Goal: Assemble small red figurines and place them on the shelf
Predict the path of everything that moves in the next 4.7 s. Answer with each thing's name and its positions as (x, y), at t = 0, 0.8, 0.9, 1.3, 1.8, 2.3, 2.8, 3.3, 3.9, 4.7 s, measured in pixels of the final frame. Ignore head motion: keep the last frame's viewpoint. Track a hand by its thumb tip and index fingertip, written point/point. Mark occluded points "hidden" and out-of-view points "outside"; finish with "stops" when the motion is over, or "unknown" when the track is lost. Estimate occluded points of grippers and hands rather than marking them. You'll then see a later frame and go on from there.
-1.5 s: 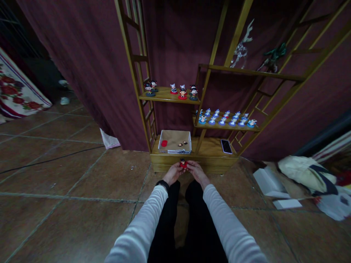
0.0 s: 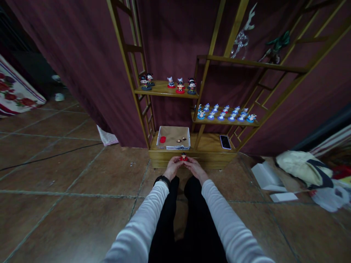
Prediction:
small black-haired figurine on red base: (184, 158) (183, 158) (183, 158) (183, 160) (185, 159) (186, 160) (186, 161) (180, 160) (181, 161) (177, 156)

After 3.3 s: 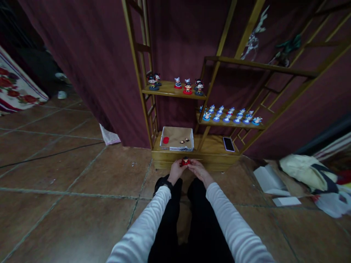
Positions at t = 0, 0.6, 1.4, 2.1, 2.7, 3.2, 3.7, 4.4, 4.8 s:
small black-haired figurine on red base: (185, 161) (186, 162) (181, 157) (169, 83) (167, 86) (167, 80) stops
left hand: (188, 166)/(187, 163) (188, 163)/(186, 163) (186, 162)/(183, 157) (174, 89)/(171, 88) (171, 94)/(167, 83) (168, 85)/(168, 76) (169, 88)/(169, 80) (171, 84)/(171, 75) (177, 84)/(179, 75)
right hand: (188, 166)/(188, 161) (188, 164)/(189, 162) (191, 163)/(187, 160) (192, 161)/(189, 159) (189, 162)/(186, 161) (186, 164)/(183, 164) (184, 167)/(181, 166) (183, 170)/(181, 167) (186, 167)/(184, 165)

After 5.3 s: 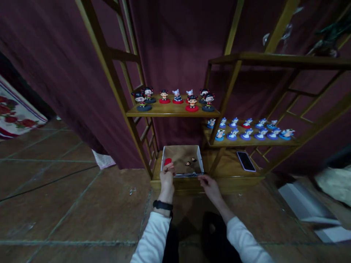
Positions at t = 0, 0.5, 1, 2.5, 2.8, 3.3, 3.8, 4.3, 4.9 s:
small black-haired figurine: (188, 164) (190, 166) (192, 170) (187, 169) (186, 168) (188, 170) (191, 170) (187, 166) (187, 166)
round red figurine base: (167, 163) (167, 163) hidden (181, 166) (182, 166) (184, 169) (186, 169) (186, 172) (187, 172)
left hand: (174, 167)/(172, 164) (158, 156)/(157, 153) (170, 163)/(171, 161) (181, 167)/(180, 168) (183, 169)/(182, 168) (184, 170)/(184, 169) (186, 172)/(185, 171) (186, 168)/(184, 169) (187, 167)/(186, 169)
right hand: (201, 180)/(197, 178) (187, 165)/(185, 163) (188, 170)/(189, 169) (186, 170)/(185, 166) (186, 170)/(184, 166) (188, 170)/(186, 166) (189, 171)/(188, 167) (188, 171)/(189, 163) (187, 170)/(186, 168)

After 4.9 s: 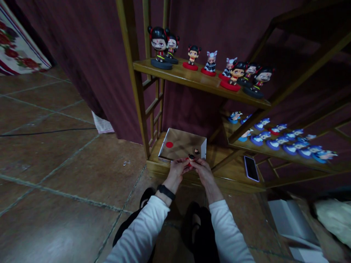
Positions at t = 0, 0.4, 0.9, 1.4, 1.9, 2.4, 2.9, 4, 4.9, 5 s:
small black-haired figurine: (191, 158) (188, 158) (188, 157) (187, 157) (189, 155) (192, 154) (189, 155) (193, 175) (194, 214) (195, 214)
round red figurine base: (189, 164) (186, 165) (186, 164) (185, 165) (186, 163) (186, 154) (183, 155) (189, 179) (191, 223) (191, 222)
left hand: (192, 159)/(189, 160) (189, 159)/(186, 160) (188, 160)/(186, 159) (187, 159)/(184, 159) (187, 158)/(185, 158) (188, 157)/(185, 155) (187, 157)/(183, 155) (190, 178)/(188, 175) (195, 232)/(189, 211) (195, 231)/(188, 211)
right hand: (190, 162)/(190, 159) (188, 162)/(188, 159) (188, 161)/(188, 158) (187, 160)/(187, 157) (188, 160)/(188, 159) (190, 158)/(190, 157) (188, 159)/(189, 158) (195, 182)/(194, 175) (200, 234)/(194, 216) (200, 234)/(194, 216)

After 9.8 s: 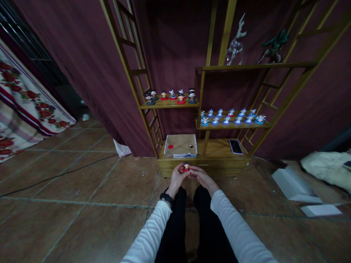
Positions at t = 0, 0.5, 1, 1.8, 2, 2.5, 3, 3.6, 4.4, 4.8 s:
small black-haired figurine: (186, 166) (185, 165) (161, 105) (188, 168) (187, 169) (189, 169) (190, 171) (190, 171) (186, 170) (185, 169)
round red figurine base: (186, 170) (184, 169) (163, 109) (188, 172) (185, 172) (186, 170) hidden hidden (187, 175) (186, 173)
left hand: (190, 172)/(185, 164) (188, 171)/(185, 166) (168, 111)/(162, 107) (192, 175)/(188, 169) (191, 176)/(188, 167) (186, 173)/(187, 166) (185, 175)/(188, 167) (185, 175)/(188, 168) (188, 173)/(187, 175) (187, 171)/(187, 172)

